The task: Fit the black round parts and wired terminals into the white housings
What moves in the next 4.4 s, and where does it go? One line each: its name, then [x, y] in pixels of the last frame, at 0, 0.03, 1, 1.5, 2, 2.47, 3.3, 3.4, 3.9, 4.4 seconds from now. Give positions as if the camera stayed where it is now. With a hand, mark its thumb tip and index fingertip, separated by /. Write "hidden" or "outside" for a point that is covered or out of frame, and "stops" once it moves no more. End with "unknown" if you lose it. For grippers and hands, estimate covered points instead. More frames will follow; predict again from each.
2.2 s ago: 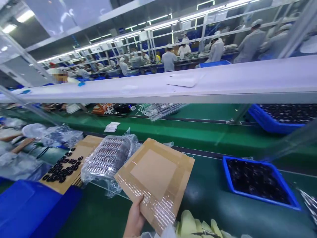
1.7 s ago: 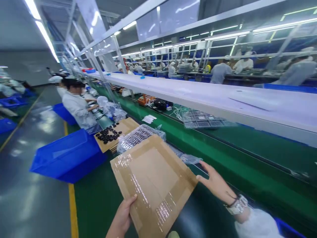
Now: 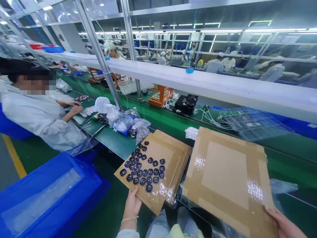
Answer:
empty taped cardboard sheet: [229, 177] [228, 178] [173, 177] [167, 168] [162, 159] [149, 158] hidden hidden hidden hidden
cardboard carrier sheet for black parts: [150, 169] [149, 169] [78, 183] [88, 177] [98, 172] [195, 188] outside outside outside outside
batch of black round parts: [143, 169] [142, 168] [68, 182] [79, 176] [90, 171] [185, 172] outside outside outside outside
left hand: [137, 185]/[136, 181] [137, 184]/[136, 181] [61, 217]/[52, 202] unknown
right hand: [265, 209]/[260, 200] [264, 211]/[259, 202] [201, 202]/[200, 195] unknown

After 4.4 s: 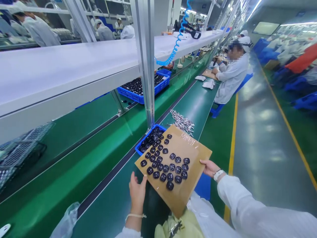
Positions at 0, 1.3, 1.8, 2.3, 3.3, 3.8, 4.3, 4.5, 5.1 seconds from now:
cardboard carrier sheet for black parts: [174, 165] [181, 168] [181, 169] [182, 170] stops
batch of black round parts: [164, 163] [175, 163] [179, 163] [181, 168] [183, 170] [184, 174] stops
left hand: [148, 175]/[137, 170] [163, 155]/[158, 146] [163, 147]/[161, 141] [164, 142]/[162, 135] [178, 153]/[178, 144] [171, 147]/[170, 143] [169, 153]/[169, 148] [164, 154]/[165, 149] [161, 156]/[161, 150]
right hand: [200, 162]/[196, 158] [208, 164]/[203, 158] [208, 164]/[204, 159] [209, 164]/[204, 159] [210, 165]/[205, 160] stops

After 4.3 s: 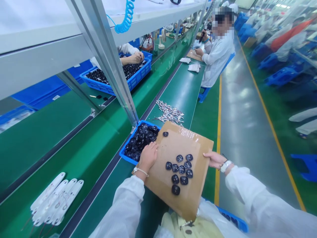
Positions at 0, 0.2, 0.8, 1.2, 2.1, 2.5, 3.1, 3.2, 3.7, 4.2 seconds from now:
cardboard carrier sheet for black parts: [177, 167] [177, 167] [177, 166] [178, 167] [178, 164] [183, 164] [184, 134] [183, 134] stops
batch of black round parts: [180, 172] [180, 172] [180, 170] [178, 171] [181, 170] [184, 169] [179, 140] [175, 139] [153, 149] [145, 147]
left hand: [160, 152]/[159, 146] [155, 154]/[155, 148] [151, 158]/[151, 150] [173, 143]/[171, 135] [146, 155]/[138, 144] [138, 164]/[128, 155] [141, 168]/[133, 159] [148, 165]/[138, 155] [162, 161]/[147, 148] [154, 154]/[146, 146]
right hand: [203, 156]/[198, 151] [203, 156]/[198, 151] [204, 156]/[199, 151] [203, 156]/[198, 151] [206, 156]/[201, 151] [213, 161]/[208, 155] [209, 148]/[207, 141] [204, 147]/[204, 141] [202, 149]/[204, 141] [202, 150]/[203, 143]

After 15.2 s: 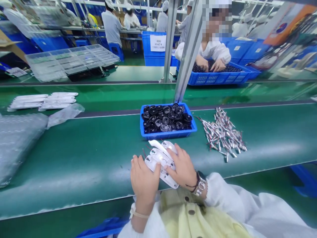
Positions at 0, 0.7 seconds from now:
bunch of white housings: [161, 161] [118, 152]
left hand: [157, 164]/[141, 156] [107, 151]/[107, 144]
right hand: [166, 167]/[167, 150] [115, 162]/[124, 142]

